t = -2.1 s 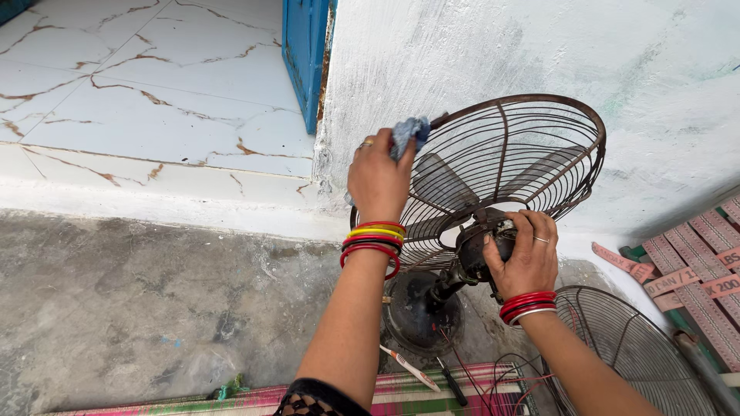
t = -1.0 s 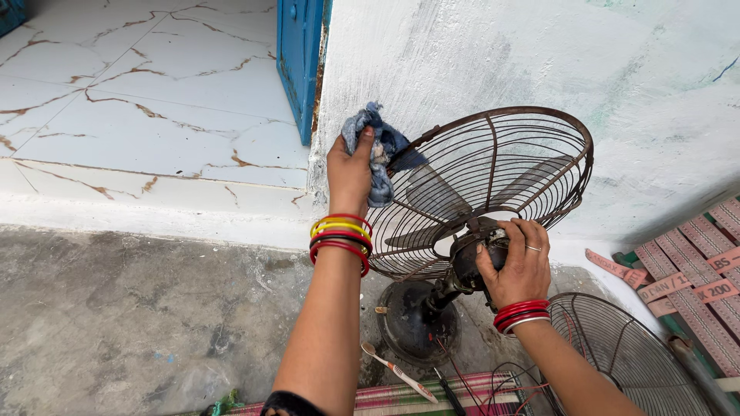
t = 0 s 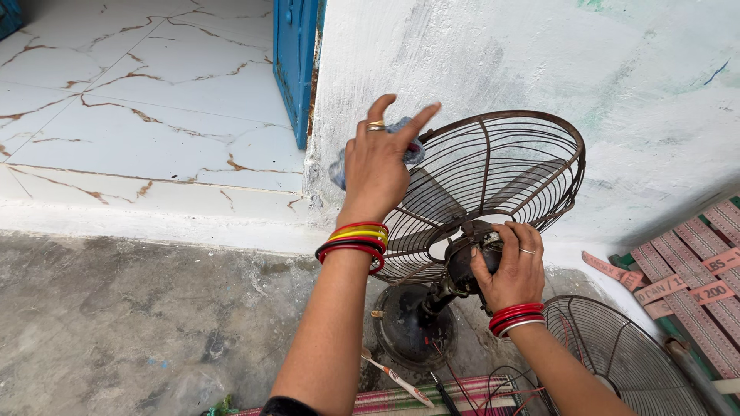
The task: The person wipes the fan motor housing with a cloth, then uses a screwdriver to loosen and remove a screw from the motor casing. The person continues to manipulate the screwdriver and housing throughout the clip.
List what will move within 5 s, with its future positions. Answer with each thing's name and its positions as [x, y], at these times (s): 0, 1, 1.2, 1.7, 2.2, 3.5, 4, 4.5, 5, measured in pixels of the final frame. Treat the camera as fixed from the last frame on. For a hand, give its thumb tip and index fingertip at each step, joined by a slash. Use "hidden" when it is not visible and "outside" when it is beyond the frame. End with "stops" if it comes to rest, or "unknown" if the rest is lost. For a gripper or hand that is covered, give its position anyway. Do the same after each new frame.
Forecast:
blue cloth: [399, 148] [405, 142] [405, 152] [391, 150] [398, 159] [363, 164] [378, 175] [387, 165] [409, 147]
left hand: [385, 161]/[433, 108] [389, 161]/[403, 124] [406, 165]/[406, 139] [409, 140]/[396, 132] [385, 182]/[406, 151] [351, 142]/[343, 132] [372, 176]/[386, 143] [378, 183]/[392, 121] [402, 161]/[397, 123]

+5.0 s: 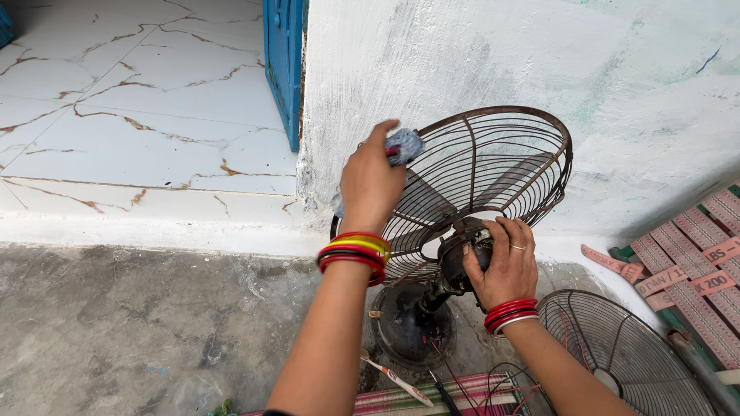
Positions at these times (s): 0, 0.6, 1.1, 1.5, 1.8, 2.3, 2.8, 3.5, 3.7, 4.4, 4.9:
blue cloth: [401, 148] [361, 173] [385, 180] [469, 137] [469, 125] [536, 164] [502, 149] [488, 170] [471, 221] [475, 220] [494, 236]
black table fan: [457, 228] [458, 227] [456, 224] [467, 216] [472, 218] [481, 216] [479, 216] [472, 218] [476, 213] [490, 217] [477, 214]
left hand: [395, 162]/[388, 124] [358, 181]/[352, 154] [385, 198]/[374, 165] [469, 159]/[502, 115] [462, 138]/[476, 107] [510, 186]/[546, 160] [481, 168]/[508, 139] [465, 195]/[492, 163] [457, 229]/[479, 204] [455, 237]/[475, 212] [471, 246]/[489, 220]
right hand: [468, 250]/[487, 224] [470, 249]/[489, 223] [465, 249]/[484, 224] [470, 249]/[490, 223] [470, 252]/[489, 225] [472, 249]/[493, 224] [467, 249]/[484, 222] [464, 251]/[490, 222] [464, 248]/[488, 220] [472, 258]/[528, 220] [461, 269]/[509, 222]

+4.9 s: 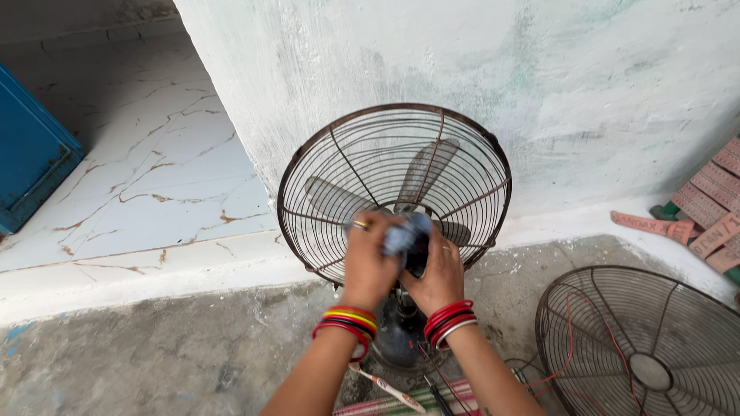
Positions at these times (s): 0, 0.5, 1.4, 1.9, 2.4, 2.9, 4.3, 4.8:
blue cloth: [404, 236] [370, 250] [452, 217] [488, 225] [447, 282] [451, 284] [457, 269] [446, 271]
black table fan: [398, 216] [396, 227] [391, 215] [407, 227] [411, 226] [414, 229] [411, 224] [399, 228]
left hand: [383, 250]/[392, 221] [366, 242]/[363, 236] [428, 210]/[411, 210] [429, 221]/[419, 225] [418, 221]/[414, 225] [416, 224]/[415, 225] [392, 235]/[409, 227] [372, 247]/[390, 242]
right hand: [396, 271]/[430, 217] [402, 252]/[424, 215] [450, 226]/[458, 206] [495, 227]/[511, 203] [454, 298]/[455, 265] [460, 310]/[454, 274] [464, 268]/[454, 251] [452, 275]/[441, 259]

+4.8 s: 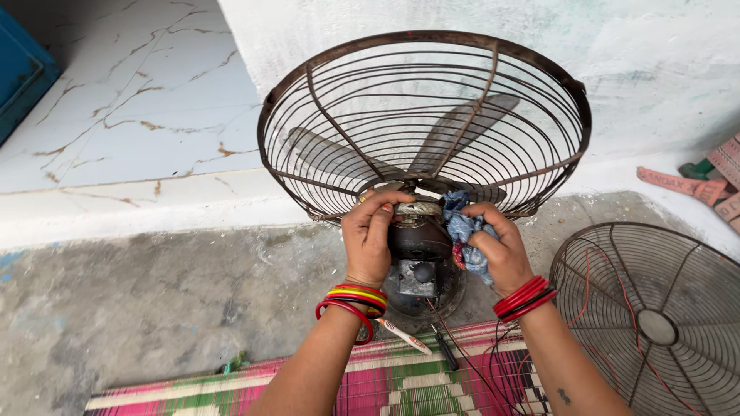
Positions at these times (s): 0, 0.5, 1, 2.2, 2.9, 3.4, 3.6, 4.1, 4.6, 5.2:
blue cloth: [465, 233] [463, 251] [464, 267] [467, 293] [476, 309] [461, 324] [469, 361] stops
black table fan: [419, 183] [404, 201] [393, 212] [374, 218] [364, 219] [372, 207] [369, 206] [379, 195] [396, 182] [398, 175]
black-handled screwdriver: [445, 349] [445, 349] [445, 349] [445, 349] [445, 349] [445, 349] [445, 349] [434, 347] [440, 354] [475, 348]
left hand: [385, 205]/[407, 200] [386, 222]/[405, 214] [391, 232]/[398, 215] [395, 242]/[396, 230] [399, 226]/[401, 217] [399, 220]/[402, 207] [398, 220]/[400, 203] [407, 206]/[410, 194] [426, 174]/[428, 167] [425, 179]/[427, 173]
right hand: [472, 239]/[461, 220] [473, 245]/[464, 225] [477, 255]/[485, 228] [480, 278]/[493, 249] [492, 290]/[504, 267] [465, 326]/[484, 306] [450, 348]/[455, 334] [443, 371]/[440, 351] [450, 368]/[461, 360] [477, 354]/[481, 341]

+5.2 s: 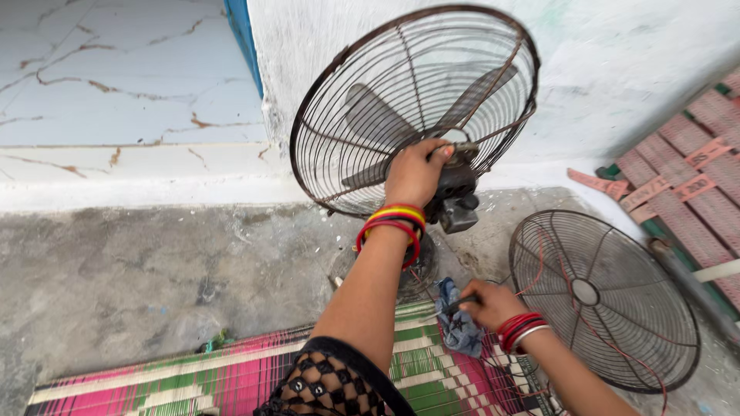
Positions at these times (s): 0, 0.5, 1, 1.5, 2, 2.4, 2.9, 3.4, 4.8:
black table fan: [422, 144] [409, 168] [404, 171] [401, 172] [402, 172] [402, 168] [402, 168] [405, 165] [406, 154]
black-handled screwdriver: [462, 302] [508, 244] [486, 240] [442, 232] [487, 229] [483, 237] [478, 214] [483, 213] [484, 178]
left hand: [450, 147]/[445, 145] [436, 187]/[433, 180] [444, 187]/[441, 178] [442, 189]/[439, 180] [438, 183]/[434, 174] [438, 182]/[433, 175] [442, 182]/[436, 175] [442, 176]/[435, 169] [441, 149]/[439, 139]
right hand: [463, 307]/[465, 297] [523, 257]/[531, 244] [488, 253]/[500, 237] [454, 253]/[456, 239] [497, 240]/[504, 229] [483, 247]/[490, 231] [480, 222]/[485, 210] [499, 207]/[497, 207] [506, 165]/[495, 170]

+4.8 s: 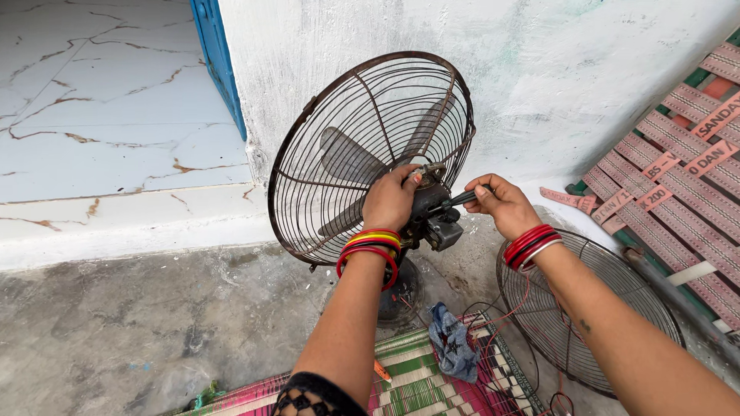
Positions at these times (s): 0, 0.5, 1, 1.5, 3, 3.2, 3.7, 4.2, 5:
black-handled screwdriver: [459, 200] [454, 197] [456, 198] [455, 200] [442, 249] [450, 246] [431, 261] [420, 255] [445, 234]
left hand: [416, 176]/[414, 167] [419, 243]/[415, 221] [449, 239]/[409, 215] [405, 240]/[400, 223] [413, 230]/[394, 201] [411, 234]/[398, 204] [412, 238]/[399, 204] [408, 240]/[398, 203] [402, 241]/[398, 202]
right hand: [478, 187]/[468, 192] [474, 182]/[465, 188] [473, 185]/[464, 191] [473, 187]/[466, 192] [441, 257]/[447, 245] [442, 252]/[447, 238] [429, 269]/[425, 257] [414, 264]/[415, 253] [441, 240]/[445, 228]

